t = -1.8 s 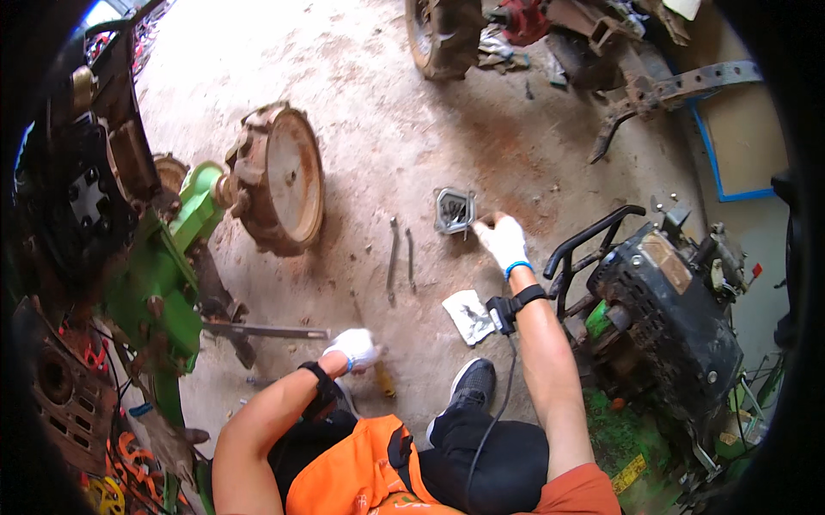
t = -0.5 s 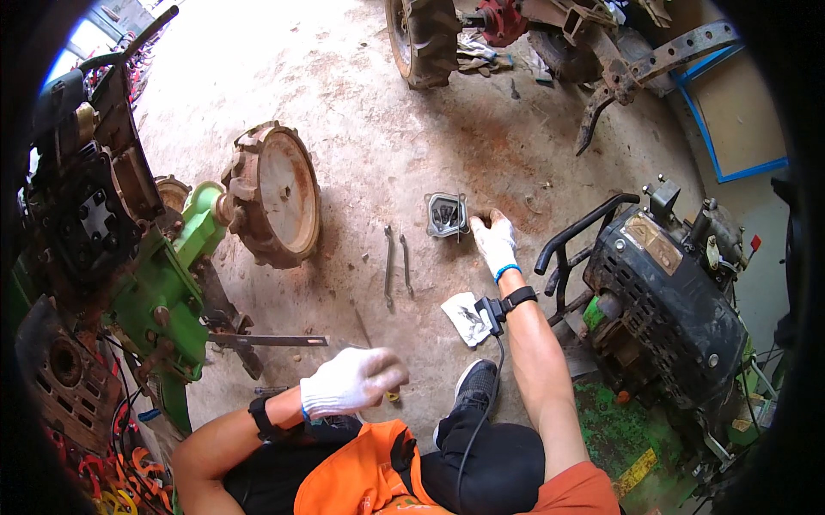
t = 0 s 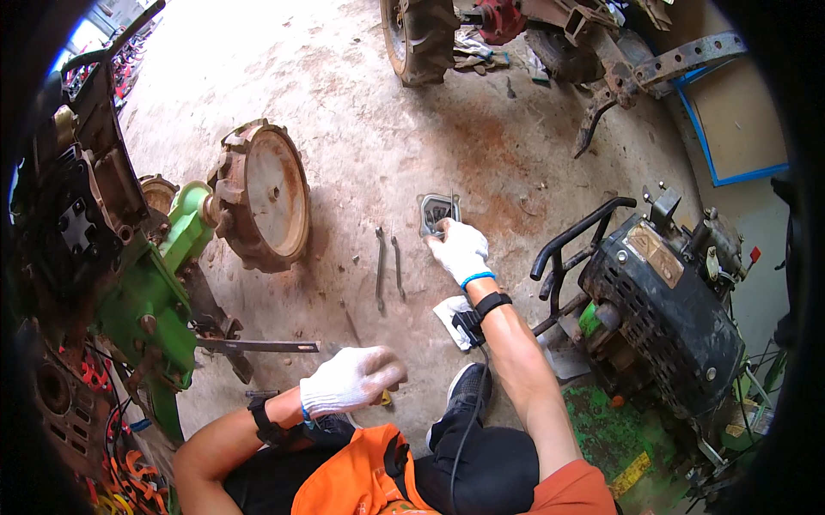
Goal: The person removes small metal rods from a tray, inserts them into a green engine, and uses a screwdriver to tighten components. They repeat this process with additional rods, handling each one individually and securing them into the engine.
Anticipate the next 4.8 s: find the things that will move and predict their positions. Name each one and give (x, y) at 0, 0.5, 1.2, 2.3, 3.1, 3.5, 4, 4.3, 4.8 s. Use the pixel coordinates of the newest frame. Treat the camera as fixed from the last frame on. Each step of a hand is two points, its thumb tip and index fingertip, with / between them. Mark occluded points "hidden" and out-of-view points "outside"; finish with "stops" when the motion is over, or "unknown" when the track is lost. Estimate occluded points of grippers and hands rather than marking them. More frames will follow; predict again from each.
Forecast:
small dark metal rocker arm: hidden hidden (411, 225) (361, 283) (368, 274) (376, 288) (379, 284) (365, 283) (351, 277)
left hand: (403, 369)/(396, 379) (405, 369)/(397, 381) (380, 329)/(383, 331) (356, 294)/(358, 284) (349, 291)/(351, 272) (349, 300)/(356, 289) (354, 299)/(342, 275) (356, 294)/(349, 268) (333, 287)/(333, 272)
right hand: (429, 239)/(441, 231) (428, 227)/(439, 227) (414, 235)/(421, 235) (371, 293)/(361, 278) (377, 287)/(368, 256) (367, 297)/(360, 276) (373, 294)/(365, 274) (370, 300)/(361, 282) (363, 286)/(356, 268)

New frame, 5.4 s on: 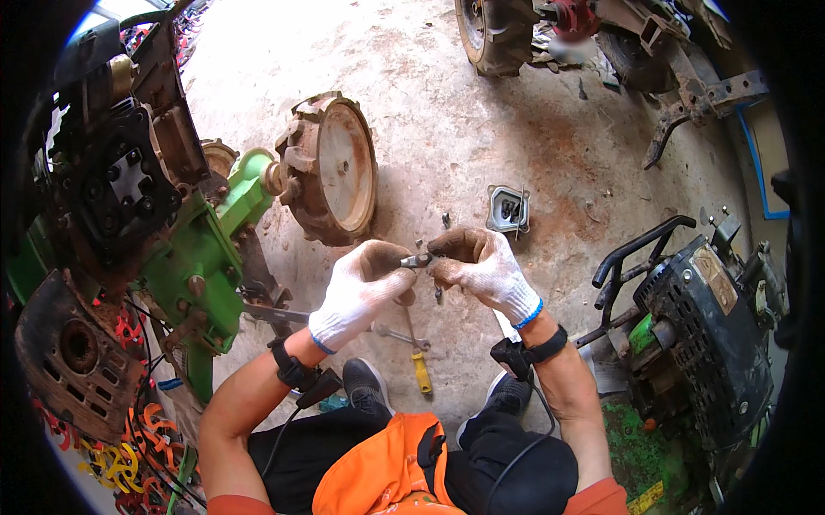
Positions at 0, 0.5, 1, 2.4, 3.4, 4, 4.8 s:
small dark metal rocker arm: (416, 260) (418, 265) (427, 262) hidden (415, 214) (419, 207) (416, 205)
left hand: (410, 273)/(407, 259) (400, 254)/(405, 263) (401, 260)/(408, 259) (344, 198)/(363, 189) (336, 222)/(345, 220) (355, 229)/(363, 230) (372, 236)/(379, 235)
right hand: (433, 270)/(430, 249) (429, 273)/(427, 250) (431, 271)/(430, 239) (384, 204)/(370, 188) (420, 209)/(415, 207) (423, 202)/(422, 202) (418, 202)/(421, 199)

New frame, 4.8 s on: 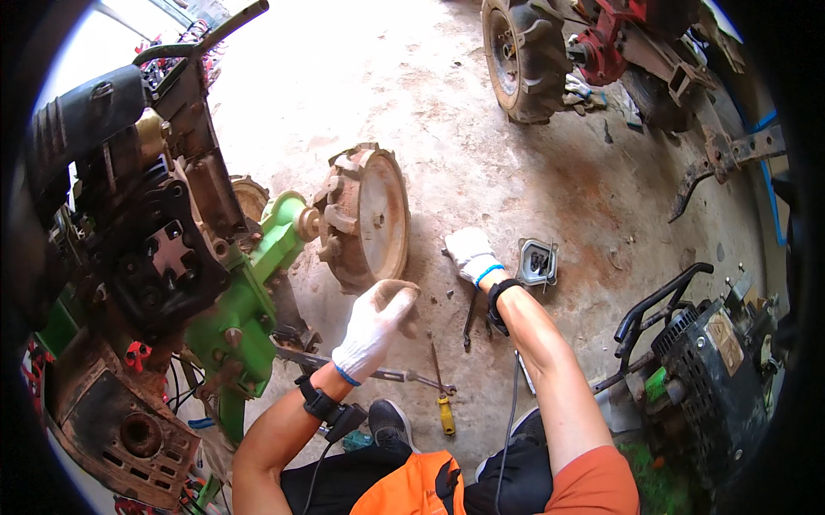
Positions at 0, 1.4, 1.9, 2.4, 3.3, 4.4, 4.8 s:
small dark metal rocker arm: (446, 252) (456, 328) (472, 311) (489, 292) (478, 318) (473, 285) (457, 273)
stained white tissue: (525, 372) (525, 372) (525, 372) (525, 372) (480, 301) (477, 292) (493, 287)
left hand: (409, 293)/(415, 291) (451, 311)/(450, 298) (446, 311)/(449, 289) (478, 286)/(483, 282) (467, 303)/(465, 304) (465, 305)/(468, 290) (450, 290)/(452, 268)
right hand: (448, 249)/(450, 246) (462, 308)/(436, 323) (446, 294)/(438, 304) (503, 294)/(485, 277) (496, 317)/(496, 311) (473, 303)/(475, 290) (485, 288)/(485, 270)

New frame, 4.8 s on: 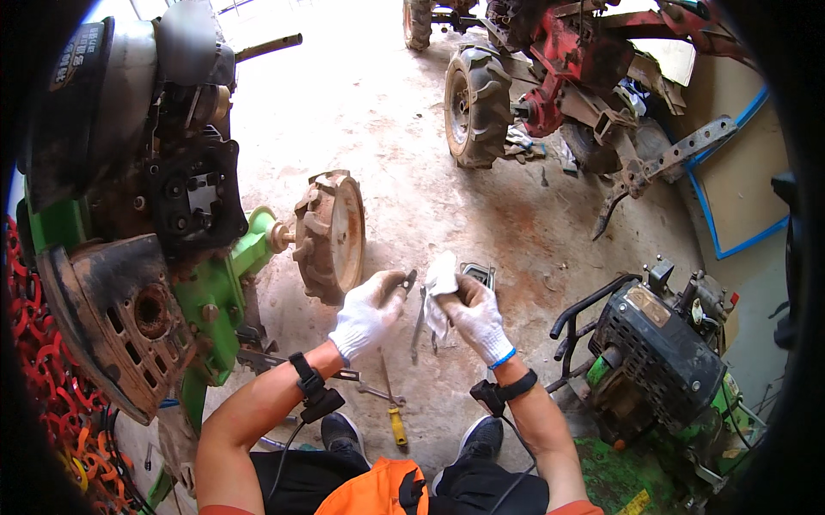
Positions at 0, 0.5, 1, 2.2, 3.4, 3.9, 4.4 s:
small dark metal rocker arm: (409, 281) (415, 300) hidden (412, 305) (459, 352) (450, 311) (421, 286)
stained white tissue: (440, 286) (424, 281) (415, 281) hidden hidden hidden hidden
left hand: (402, 295)/(403, 278) (418, 309)/(411, 287) (410, 306)/(404, 292) (409, 309)/(409, 288) (430, 348)/(424, 302) (422, 318)/(428, 300) (404, 286)/(406, 292)
right hand: (432, 295)/(432, 282) (425, 300)/(421, 291) (418, 304)/(413, 292) (425, 315)/(420, 298) (449, 367)/(453, 327) (438, 323)/(441, 296) (474, 273)/(447, 266)

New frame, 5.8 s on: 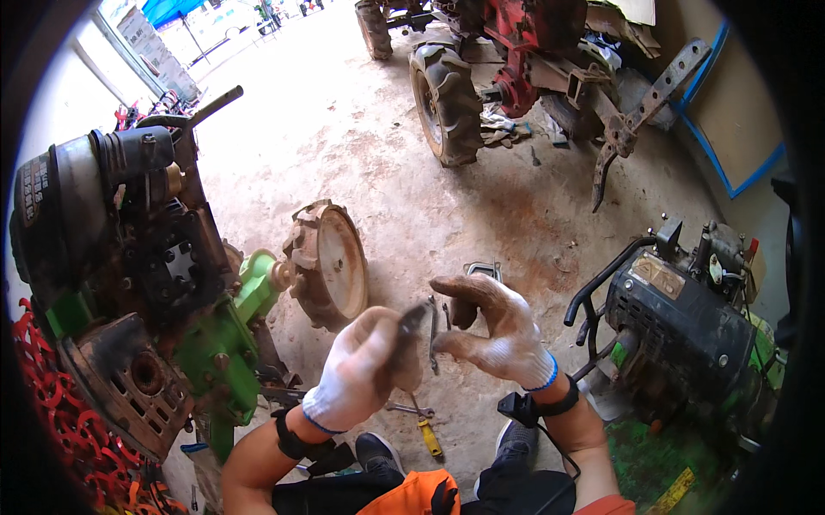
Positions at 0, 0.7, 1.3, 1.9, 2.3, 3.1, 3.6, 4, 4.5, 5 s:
small dark metal rocker arm: (412, 319) (402, 303) (390, 297) (429, 321) (345, 267) (175, 261) stops
left hand: (391, 319)/(405, 328) (386, 310)/(408, 330) (372, 304)/(390, 322) (410, 325)/(406, 324) (394, 308)/(405, 322) (426, 348)/(430, 349) (427, 353)/(429, 347) (426, 356)/(429, 345) (395, 358)/(390, 329) (266, 345)/(237, 313)
right hand: (435, 351)/(436, 294) (424, 319)/(421, 294) (472, 279)/(472, 251) (433, 334)/(416, 300) (355, 275)/(333, 232) (196, 264)/(162, 222) (202, 264)/(167, 222) stops

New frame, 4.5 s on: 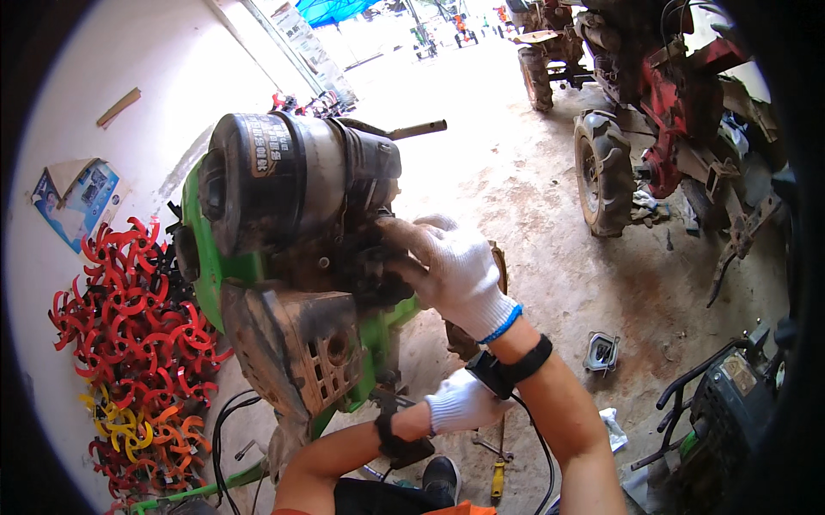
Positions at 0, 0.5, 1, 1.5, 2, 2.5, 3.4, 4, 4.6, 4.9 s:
small dark metal rocker arm: (380, 255) (379, 259) (384, 257) (357, 272) (321, 299) (314, 303) (356, 275) (372, 269) (375, 262) (378, 259)
left hand: (517, 395)/(521, 370) (430, 352)/(422, 319) (421, 321)/(397, 289) (403, 332)/(376, 302) (380, 360)/(357, 322) (375, 363)/(348, 329) (405, 347)/(378, 313) (420, 333)/(390, 297) (423, 326)/(393, 294) (431, 321)/(401, 291)
right hand: (396, 264)/(385, 223) (392, 263)/(382, 222) (398, 264)/(386, 225) (445, 273)/(444, 238) (430, 283)/(431, 243) (427, 274)/(429, 240) (393, 269)/(391, 258) (396, 264)/(387, 248) stops

